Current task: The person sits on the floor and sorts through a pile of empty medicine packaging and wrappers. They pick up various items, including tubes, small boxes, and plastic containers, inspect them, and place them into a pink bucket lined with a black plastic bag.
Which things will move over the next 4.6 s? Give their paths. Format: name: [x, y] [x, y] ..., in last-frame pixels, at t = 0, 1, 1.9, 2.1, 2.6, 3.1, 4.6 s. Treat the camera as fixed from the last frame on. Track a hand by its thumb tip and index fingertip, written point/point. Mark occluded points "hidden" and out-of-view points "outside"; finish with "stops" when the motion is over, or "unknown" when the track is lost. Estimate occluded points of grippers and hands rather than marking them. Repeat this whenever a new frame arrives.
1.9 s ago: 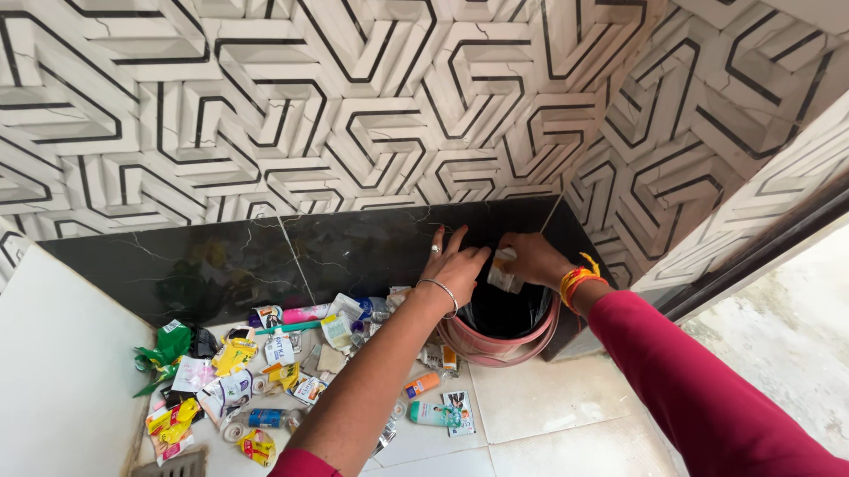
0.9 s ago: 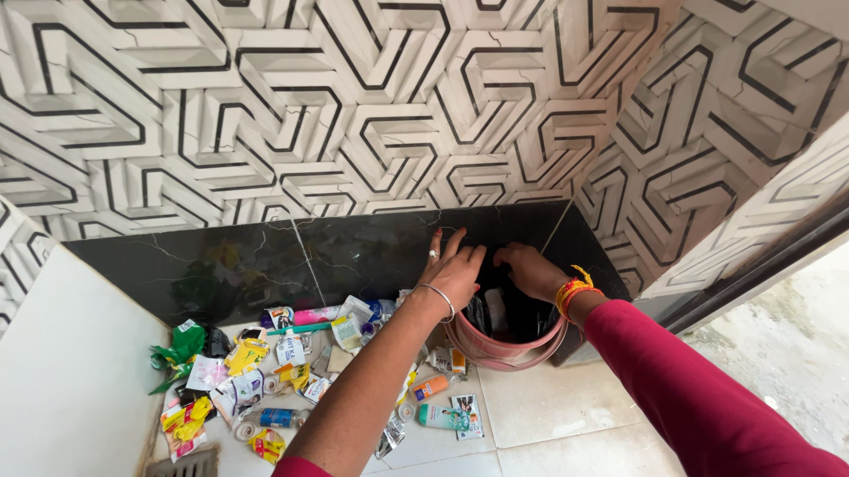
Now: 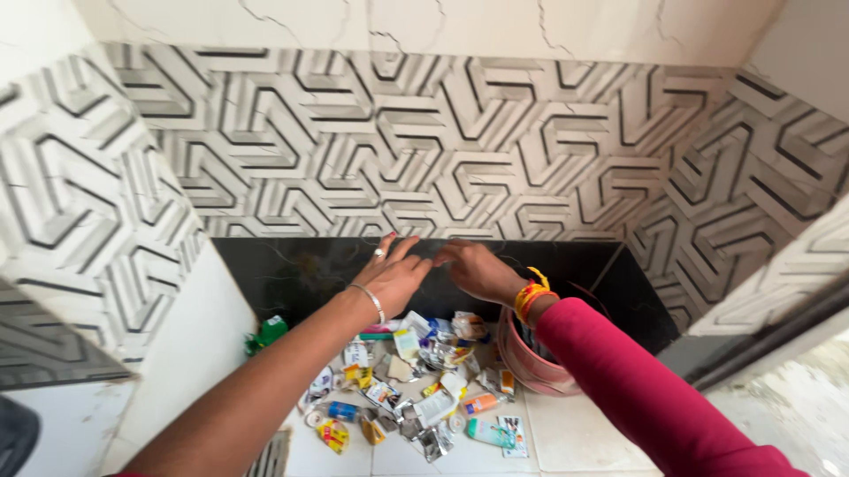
yellow soap wrapper: [323, 338] [323, 338] [323, 338] [323, 338] [323, 338] [320, 317] [341, 236]
left hand: [402, 282]/[424, 266] [254, 296]/[271, 264] [280, 315]/[293, 307] [296, 320]/[306, 312] [308, 325]/[316, 319] [309, 340]/[308, 304] [330, 224]/[321, 184]
right hand: [456, 269]/[437, 262] [352, 269]/[335, 256] [322, 315]/[313, 308] [327, 316]/[317, 314] [351, 335]/[344, 334] [341, 315]/[332, 311] [376, 226]/[374, 166]

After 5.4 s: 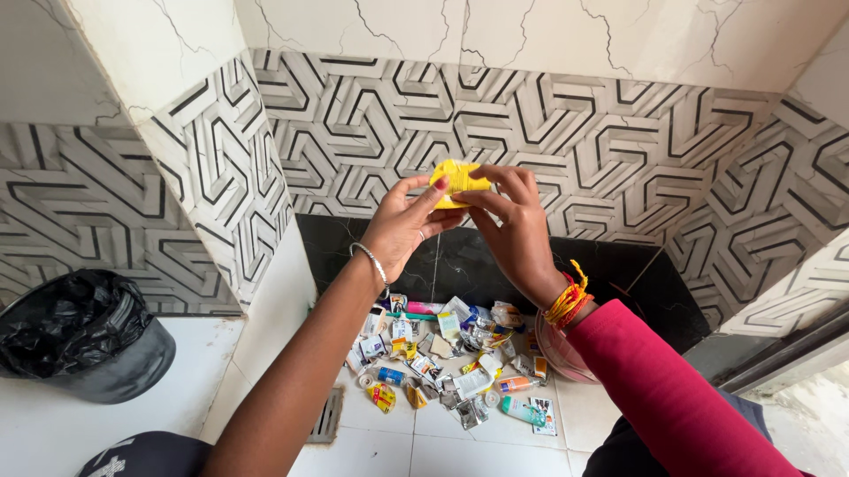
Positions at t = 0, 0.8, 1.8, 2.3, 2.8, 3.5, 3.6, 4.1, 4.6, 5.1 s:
yellow soap wrapper: [458, 183] [450, 205] [452, 213] [427, 207] [438, 197] [440, 207] [437, 205] [432, 192] stops
left hand: [440, 184]/[440, 180] [439, 208]/[439, 198] [432, 214]/[437, 207] [408, 202]/[416, 192] [420, 204]/[410, 187] [427, 211]/[423, 191] [425, 208]/[420, 189] [413, 194]/[397, 174] [413, 194]/[415, 182] [440, 208]/[435, 193]
right hand: [469, 212]/[458, 194] [474, 206]/[462, 190] [474, 211]/[459, 203] [459, 199]/[437, 195] [452, 202]/[453, 182] [453, 206]/[459, 189] [452, 203]/[460, 189] [446, 207]/[441, 184] stops

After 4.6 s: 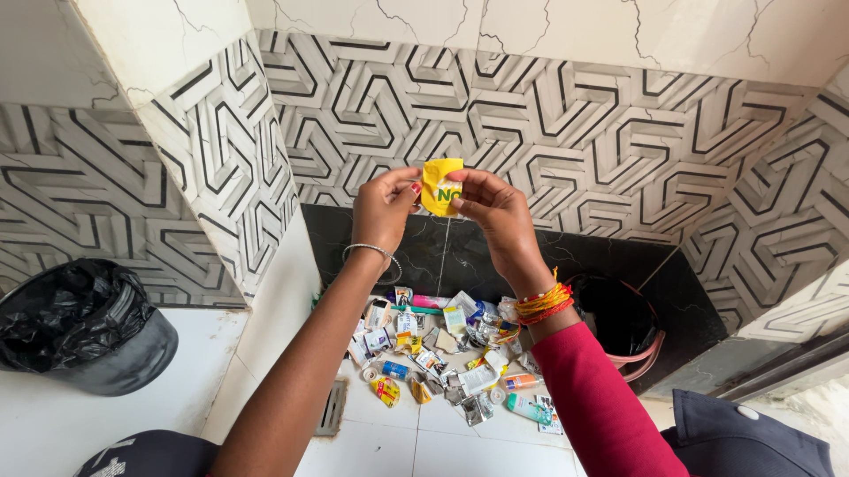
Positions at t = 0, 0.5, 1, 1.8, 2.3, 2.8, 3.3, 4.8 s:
yellow soap wrapper: [442, 187] [444, 187] [441, 189] [441, 196] [445, 190] [447, 189] [436, 181] [506, 204]
left hand: [418, 185]/[421, 172] [447, 201]/[442, 184] [435, 197]/[437, 193] [434, 193]/[438, 185] [429, 195]/[434, 178] [438, 194]/[440, 172] [434, 189]/[433, 165] [504, 229]/[503, 184]
right hand: [456, 202]/[451, 177] [452, 201]/[445, 177] [446, 204]/[438, 174] [428, 220]/[430, 160] [447, 203]/[455, 167] [455, 189]/[444, 190] [453, 190]/[446, 188] [523, 205]/[519, 202]

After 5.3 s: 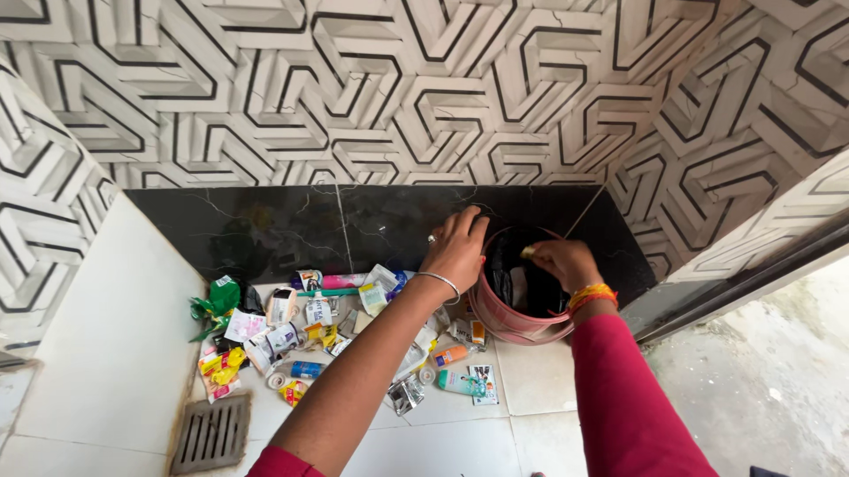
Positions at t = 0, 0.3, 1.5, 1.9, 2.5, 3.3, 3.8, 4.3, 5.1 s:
pink and white bottle: [342, 281] [342, 281] [342, 281] [342, 281] [342, 281] [334, 270] [308, 257] [286, 229] [310, 220]
left hand: [478, 258]/[483, 219] [482, 265]/[490, 227] [272, 270]/[267, 240] [255, 272]/[253, 274] [282, 264]/[287, 261] [289, 267]/[293, 262] [296, 276]/[288, 243] [271, 245]/[265, 220] [279, 228]/[272, 211]
right hand: [539, 245]/[536, 244] [526, 265]/[517, 254] [354, 243]/[340, 243] [337, 264]/[331, 261] [361, 272]/[353, 263] [361, 276]/[352, 263] [320, 266]/[311, 247] [331, 218]/[323, 226] [368, 178]/[373, 225]

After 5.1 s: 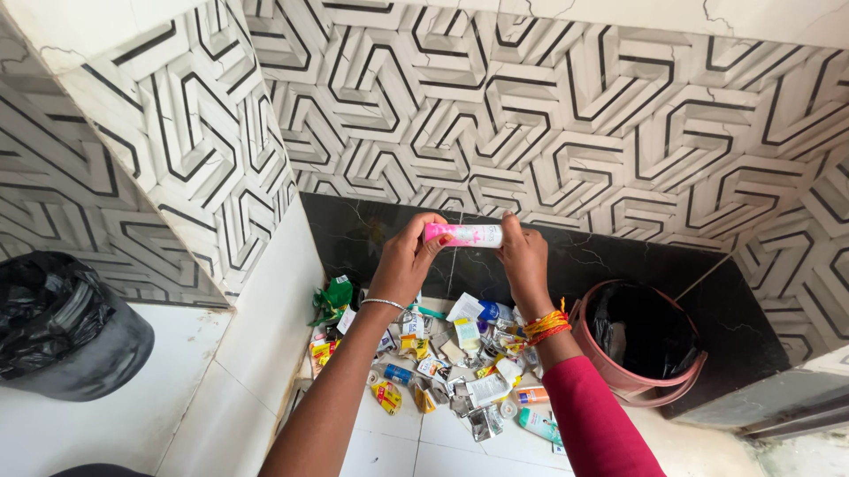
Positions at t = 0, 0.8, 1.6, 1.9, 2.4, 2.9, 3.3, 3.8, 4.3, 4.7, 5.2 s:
pink and white bottle: [463, 236] [479, 238] [609, 263] [646, 303] [638, 318] [631, 331] [626, 341] stops
left hand: [449, 236]/[441, 223] [447, 236]/[462, 265] [558, 285]/[562, 258] [591, 300]/[595, 273] [584, 313]/[585, 285] [548, 302]/[546, 274] [499, 294]/[497, 266] [408, 300]/[408, 275] [390, 311]/[402, 290] [387, 315]/[398, 308] [380, 338]/[386, 313]
right hand: [510, 212]/[504, 251] [498, 231]/[497, 215] [628, 257]/[635, 239] [655, 296]/[673, 280] [640, 326]/[641, 310] [625, 286]/[619, 281] [566, 260]/[557, 260] [506, 296]/[491, 269] [472, 315]/[449, 292] [447, 331]/[426, 314] [426, 332]/[405, 315]

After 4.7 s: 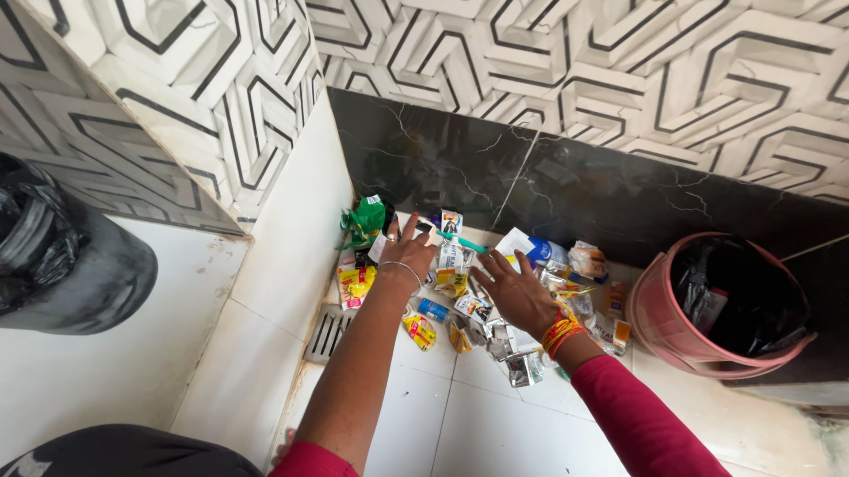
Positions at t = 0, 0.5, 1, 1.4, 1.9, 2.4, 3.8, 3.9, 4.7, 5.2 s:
small white bottle with blue lettering: [451, 257] [451, 257] [447, 254] [444, 252] [440, 249] [448, 249] [665, 224] [683, 231] [764, 300] [699, 321]
left hand: [422, 259]/[435, 252] [409, 284]/[419, 255] [422, 270]/[429, 250] [427, 259]/[433, 248] [426, 262]/[432, 247] [440, 242]/[452, 219] [627, 236]/[622, 188] [639, 242]/[631, 198] [649, 292]/[679, 250] [643, 303]/[670, 261]
right hand: [496, 290]/[472, 266] [468, 286]/[444, 262] [451, 271]/[437, 252] [436, 257]/[438, 248] [442, 253]/[444, 245] [461, 236]/[474, 202] [659, 228]/[678, 216] [678, 232]/[698, 224] [758, 305]/[765, 284] [749, 311]/[752, 293]

